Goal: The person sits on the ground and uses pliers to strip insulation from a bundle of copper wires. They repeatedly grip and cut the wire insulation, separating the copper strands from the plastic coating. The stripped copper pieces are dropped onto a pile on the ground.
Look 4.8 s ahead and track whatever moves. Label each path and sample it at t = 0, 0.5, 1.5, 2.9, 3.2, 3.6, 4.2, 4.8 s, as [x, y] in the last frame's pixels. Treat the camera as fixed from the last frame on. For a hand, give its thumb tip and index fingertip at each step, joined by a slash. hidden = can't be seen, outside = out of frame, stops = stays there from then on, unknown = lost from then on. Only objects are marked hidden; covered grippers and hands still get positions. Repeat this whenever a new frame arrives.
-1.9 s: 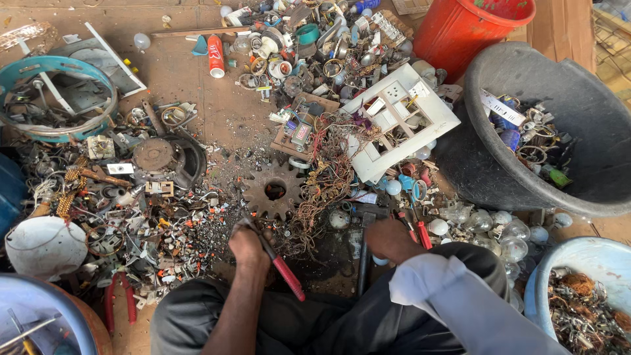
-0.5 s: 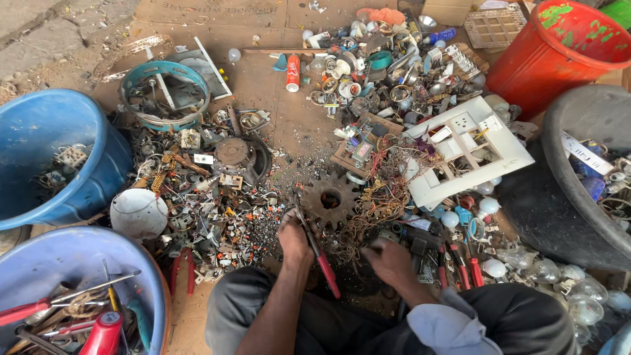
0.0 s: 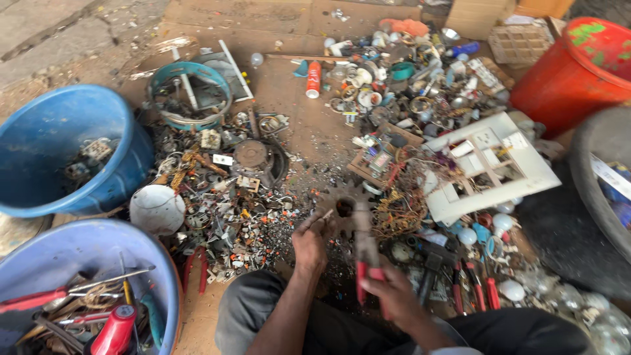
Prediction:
red-handled pliers: [366, 254] [352, 262] [354, 261] [351, 254] [351, 256] [346, 269] [351, 265] [344, 275]
small metal scrap piece with wire: [323, 215] [330, 214] [336, 217] [332, 217] [331, 217] [325, 213] [316, 207] [328, 213]
left hand: [321, 222]/[323, 213] [326, 219]/[329, 212] [331, 222]/[335, 216] [329, 217]/[337, 218] [330, 214]/[339, 221] [282, 214]/[296, 223] [314, 209]/[322, 210] [320, 208]/[331, 208]
right hand: [363, 281]/[360, 261] [366, 300]/[347, 272] [365, 296]/[350, 272] [342, 273]/[348, 287] [346, 274]/[354, 278] [344, 291]/[347, 287] [353, 287]/[346, 270] [354, 301]/[337, 281]

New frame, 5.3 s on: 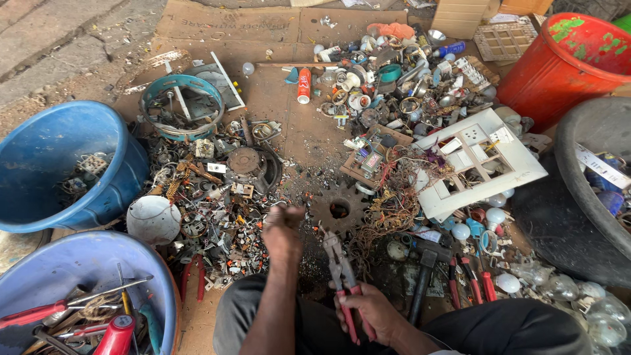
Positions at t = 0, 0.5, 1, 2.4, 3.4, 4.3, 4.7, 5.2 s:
red-handled pliers: [342, 278] [335, 285] [346, 295] [403, 252] [376, 248] [376, 252] [394, 239] [395, 244]
small bundle of copper wires: hidden hidden hidden hidden [347, 246] [352, 260] [352, 251] [362, 241]
left hand: [282, 209]/[289, 207] [518, 310]/[527, 302] [362, 222]/[359, 217] [292, 240]/[283, 239] [334, 232]/[344, 234] [357, 258]/[359, 252] [352, 253]/[354, 248] [367, 250]/[371, 250]
right hand: [344, 300]/[333, 289] [333, 300]/[341, 301] [339, 301]/[351, 298] [402, 268]/[401, 264] [362, 269]/[371, 260] [365, 270]/[369, 261] [381, 259]/[387, 254] [373, 263]/[381, 252]

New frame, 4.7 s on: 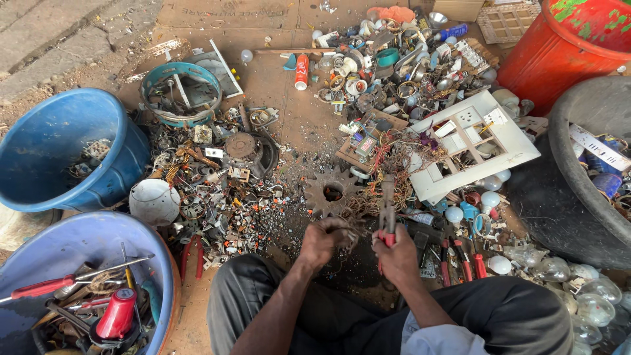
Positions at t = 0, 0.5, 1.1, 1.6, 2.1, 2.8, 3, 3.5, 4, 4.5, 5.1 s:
red-handled pliers: [387, 221] [388, 226] [390, 220] [385, 228] [390, 226] [357, 256] stops
small bundle of copper wires: [346, 233] [355, 222] [364, 231] [363, 230] [362, 237] [337, 216] stops
left hand: [346, 234]/[348, 230] [360, 231]/[363, 231] [363, 237]/[366, 240] [358, 214]/[349, 228] [352, 230]/[354, 231] [332, 214]/[335, 219] [334, 217]/[335, 216] [334, 219]/[339, 221] [333, 217]/[339, 221] [335, 210]/[338, 206] [336, 212]/[339, 209]
right hand: [374, 240]/[380, 235] [365, 243]/[374, 234] [372, 237]/[378, 225] [365, 242]/[374, 231] [375, 242]/[381, 233] [363, 282]/[358, 262] [364, 281]/[360, 257] [364, 280]/[360, 255] [362, 280]/[359, 257] [365, 282]/[358, 256] [365, 281]/[366, 254]

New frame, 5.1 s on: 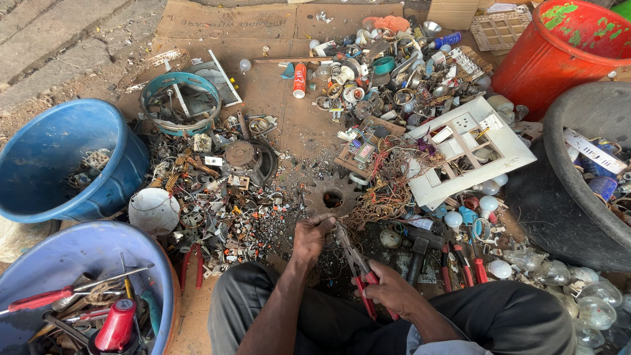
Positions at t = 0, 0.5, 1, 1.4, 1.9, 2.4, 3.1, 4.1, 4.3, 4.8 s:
red-handled pliers: [357, 265] [356, 269] [353, 257] [354, 260] [352, 260] [356, 272] [342, 288] [370, 257] [366, 256] [351, 268]
small bundle of copper wires: [331, 227] [333, 238] [332, 228] [333, 232] [330, 234] [315, 226] hidden [346, 238] [343, 233] [326, 224]
left hand: [334, 220]/[336, 217] [335, 223]/[338, 221] [330, 221]/[336, 217] [336, 229]/[339, 232] [322, 225]/[326, 226] [295, 208]/[304, 208] [572, 298]/[586, 271] [345, 235]/[346, 230] [343, 235]/[343, 230] [321, 227]/[323, 218]
right hand: [364, 289]/[364, 262] [354, 288]/[359, 273] [357, 275]/[367, 272] [367, 277]/[371, 268] [371, 276]/[372, 265] [355, 289]/[369, 290] [346, 306]/[354, 305] [369, 272]/[367, 265] [365, 273]/[363, 264] [354, 292]/[348, 266]

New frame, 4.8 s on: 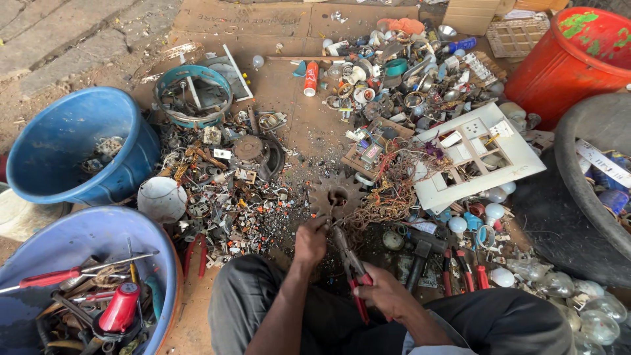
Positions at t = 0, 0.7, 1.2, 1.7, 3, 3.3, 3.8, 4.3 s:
red-handled pliers: [353, 268] [352, 268] [355, 275] [343, 271] [351, 273] [350, 271] [365, 234] [405, 234]
small bundle of copper wires: [330, 223] [330, 226] [321, 221] [328, 222] [338, 230] [326, 233] [346, 245] [349, 237]
left hand: [325, 225]/[327, 217] [325, 224]/[326, 220] [320, 222]/[324, 220] [324, 222]/[327, 220] [340, 229]/[340, 225] [317, 218]/[325, 220] [344, 241]/[349, 245] [344, 226]/[352, 219]
right hand: [354, 292]/[350, 266] [352, 290]/[350, 260] [354, 297]/[351, 276] [347, 291]/[339, 275] [344, 281]/[341, 291] [342, 280]/[348, 293] [355, 253]/[358, 233] [387, 244]/[390, 236]

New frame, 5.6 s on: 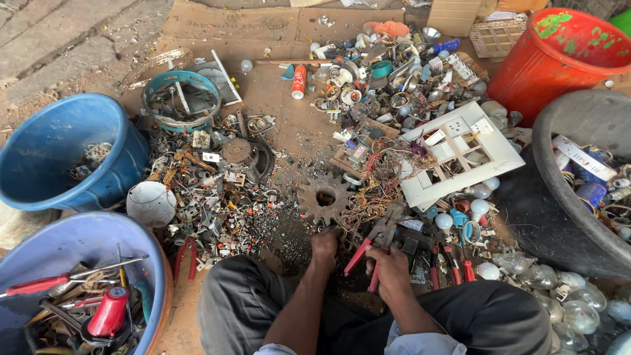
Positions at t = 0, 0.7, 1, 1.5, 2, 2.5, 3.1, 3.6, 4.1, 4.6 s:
red-handled pliers: [379, 240] [334, 276] [339, 273] [338, 271] [331, 260] [345, 257] [354, 244] [357, 240] [376, 238] [368, 241]
small bundle of copper wires: [333, 231] [314, 230] [316, 230] [317, 229] [316, 229] [315, 235] [320, 250] [328, 254] [328, 254] [316, 235]
left hand: [338, 229]/[339, 227] [311, 225]/[314, 224] [311, 225]/[315, 226] [312, 226]/[316, 228] [308, 224]/[314, 229] [308, 230]/[309, 240] [313, 238]/[318, 241] [274, 218]/[280, 223] [307, 256]/[305, 256] [307, 233]/[308, 239]
right hand: [368, 247]/[372, 245] [339, 300]/[332, 276] [340, 296]/[334, 274] [338, 292]/[332, 275] [325, 275]/[335, 278] [336, 269]/[337, 264] [339, 263]/[343, 249] [346, 250]/[350, 237] [366, 243]/[368, 240] [363, 254]/[362, 245]

